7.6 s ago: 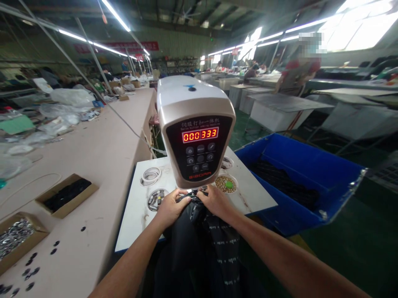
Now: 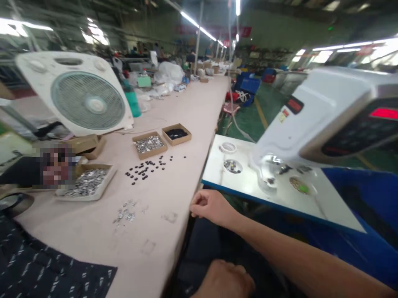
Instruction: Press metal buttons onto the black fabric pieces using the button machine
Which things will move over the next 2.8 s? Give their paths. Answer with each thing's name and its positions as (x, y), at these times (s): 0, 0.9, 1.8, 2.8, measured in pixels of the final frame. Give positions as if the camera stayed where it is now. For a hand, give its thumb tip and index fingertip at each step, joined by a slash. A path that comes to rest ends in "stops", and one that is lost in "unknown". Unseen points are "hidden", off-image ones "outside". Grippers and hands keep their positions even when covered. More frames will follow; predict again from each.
black printed fabric piece: (215, 252) outside outside outside
small black button: (192, 209) outside outside hidden
left hand: outside/(241, 297) outside outside outside
right hand: (192, 208)/(193, 208) outside outside outside

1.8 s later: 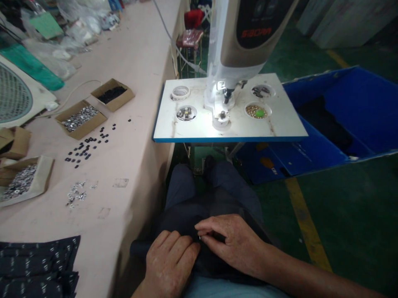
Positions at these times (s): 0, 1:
left hand: (194, 249)/(200, 247) (202, 238)/(196, 237)
right hand: (204, 236)/(193, 231) (205, 234)/(188, 223)

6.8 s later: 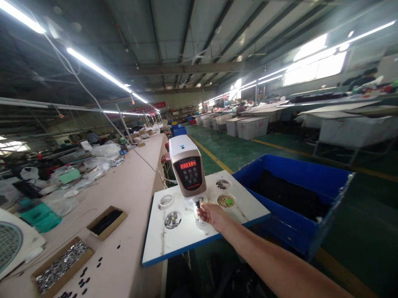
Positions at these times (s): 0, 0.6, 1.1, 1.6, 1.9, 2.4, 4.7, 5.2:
black printed fabric piece: hidden (212, 287) (213, 259) (211, 243) (210, 242) (209, 242) hidden hidden
right hand: (201, 204)/(200, 206) (216, 273)/(213, 273) (207, 227)/(208, 232) (201, 211)/(202, 213) (200, 209)/(202, 213) (200, 207)/(200, 210) unknown

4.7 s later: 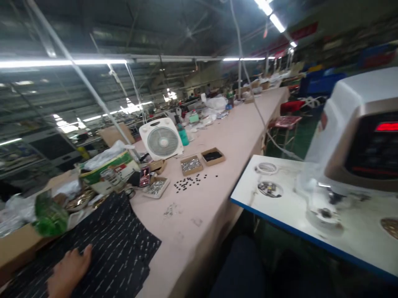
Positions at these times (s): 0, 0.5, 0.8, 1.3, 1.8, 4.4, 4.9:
black printed fabric piece: hidden (81, 277) (93, 291) outside outside hidden hidden

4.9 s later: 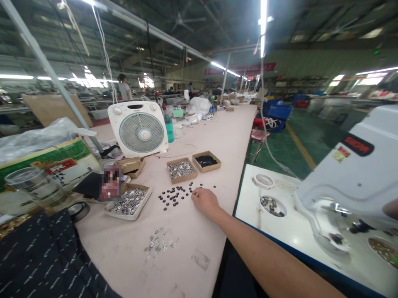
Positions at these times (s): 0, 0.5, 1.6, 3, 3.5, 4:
small black button: (193, 194) (219, 238) outside outside outside hidden
right hand: (195, 197)/(193, 198) (219, 239)/(220, 238) outside outside outside unknown

